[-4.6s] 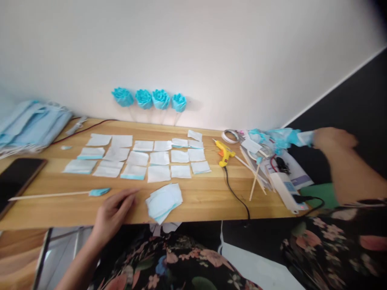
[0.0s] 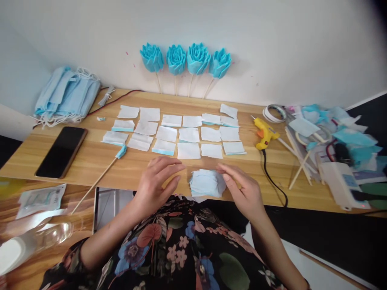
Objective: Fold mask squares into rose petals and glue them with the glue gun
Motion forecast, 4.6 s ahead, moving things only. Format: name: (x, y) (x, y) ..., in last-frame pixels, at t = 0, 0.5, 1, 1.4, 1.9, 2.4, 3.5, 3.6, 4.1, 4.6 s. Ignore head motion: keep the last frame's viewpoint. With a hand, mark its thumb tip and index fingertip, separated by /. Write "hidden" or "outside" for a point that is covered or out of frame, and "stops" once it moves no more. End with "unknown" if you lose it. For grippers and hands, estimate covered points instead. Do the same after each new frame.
stack of light blue mask pieces: (206, 183) (206, 183) (206, 183) (206, 183) (206, 183) (206, 183) (197, 153) (199, 149) (207, 144) (210, 145)
left hand: (179, 175)/(187, 170) (181, 170)/(185, 170) (123, 101)/(128, 94) (136, 110)/(142, 103) (207, 133)/(217, 125) (203, 146)/(213, 141) (191, 146)/(191, 131) (186, 141)/(184, 124) (212, 161)/(204, 145) (191, 150)/(191, 153)
right hand: (225, 175)/(216, 166) (238, 163)/(228, 160) (232, 148)/(226, 143) (235, 154)/(230, 148) (238, 155)/(230, 151) (232, 115)/(224, 107) (205, 154)/(199, 146) (208, 151)/(203, 144) (211, 155)/(207, 144) (222, 151)/(221, 138)

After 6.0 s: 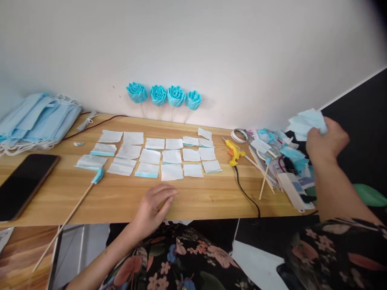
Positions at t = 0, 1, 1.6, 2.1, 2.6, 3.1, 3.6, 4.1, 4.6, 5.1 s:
right hand: (305, 130)/(313, 120) (215, 137)/(209, 132) (206, 141)/(202, 134) (210, 138)/(206, 133) (220, 135)/(216, 128) (249, 152)/(243, 146) (243, 163)/(235, 163) (216, 153)/(214, 152) (204, 148)/(198, 146) (215, 143)/(209, 135)

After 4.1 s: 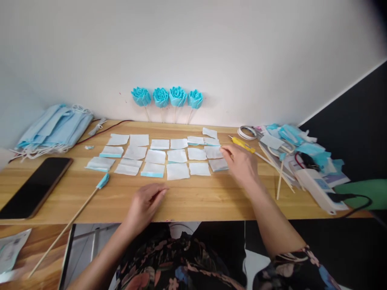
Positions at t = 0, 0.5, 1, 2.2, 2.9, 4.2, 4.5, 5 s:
white and blue mask square: (139, 140) (139, 140) (139, 140) (139, 140) (151, 119) (179, 108) (180, 130) (178, 153)
left hand: (164, 190)/(168, 190) (183, 190)/(181, 199) (208, 182)/(213, 174) (208, 183)/(210, 174) (207, 168)/(211, 166) (229, 187)/(244, 183) (187, 166)/(216, 169) (174, 152)/(175, 145)
right hand: (223, 149)/(221, 150) (209, 146)/(204, 145) (221, 140)/(214, 133) (147, 136)/(146, 131) (157, 118)/(158, 110) (194, 102)/(182, 104) (199, 124)/(185, 122) (198, 144)/(189, 136)

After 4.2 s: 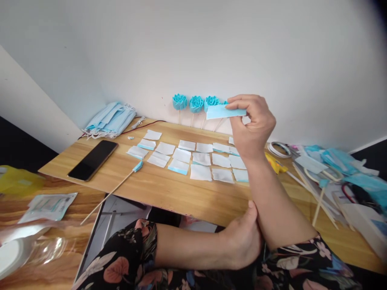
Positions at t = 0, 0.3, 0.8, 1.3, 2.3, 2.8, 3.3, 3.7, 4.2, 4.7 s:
white and blue mask square: (226, 112) (223, 131) (211, 152) (220, 151) (221, 151) (209, 150) (209, 149) (209, 149) (210, 150) (211, 153)
left hand: (257, 196)/(272, 199) (217, 166)/(244, 176) (204, 152)/(205, 146) (215, 146)/(217, 141) (216, 152)/(217, 142) (207, 151)/(207, 140) (209, 150)/(208, 139) (212, 153)/(208, 139) (213, 148)/(211, 139) (212, 156)/(210, 140)
right hand: (236, 110)/(225, 110) (236, 130)/(225, 125) (229, 149)/(221, 140) (227, 150)/(225, 154) (224, 151)/(222, 156) (232, 150)/(229, 145) (220, 157)/(217, 155) (219, 156)/(218, 158) (219, 156)/(220, 159) (218, 157)/(219, 148)

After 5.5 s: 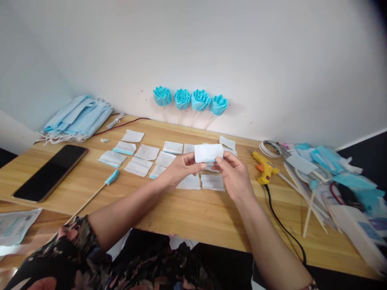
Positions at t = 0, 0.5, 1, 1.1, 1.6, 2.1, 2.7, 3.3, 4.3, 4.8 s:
white and blue mask square: (208, 154) (204, 154) (203, 153) (203, 153) (203, 153) (205, 154) (203, 154) (200, 157) stops
left hand: (209, 165)/(208, 163) (202, 160)/(198, 168) (203, 159)/(198, 168) (202, 158)/(198, 167) (201, 156)/(197, 164) (202, 157)/(197, 168) (203, 157)/(200, 167) (201, 157)/(197, 167) (201, 158)/(196, 166) (203, 161)/(198, 169)
right hand: (216, 158)/(215, 156) (210, 160)/(208, 155) (209, 160)/(209, 158) (210, 160)/(210, 161) (208, 162)/(210, 165) (206, 162)/(204, 160) (205, 163)/(205, 162) (211, 159)/(209, 156) (205, 165)/(202, 166) (207, 162)/(206, 164)

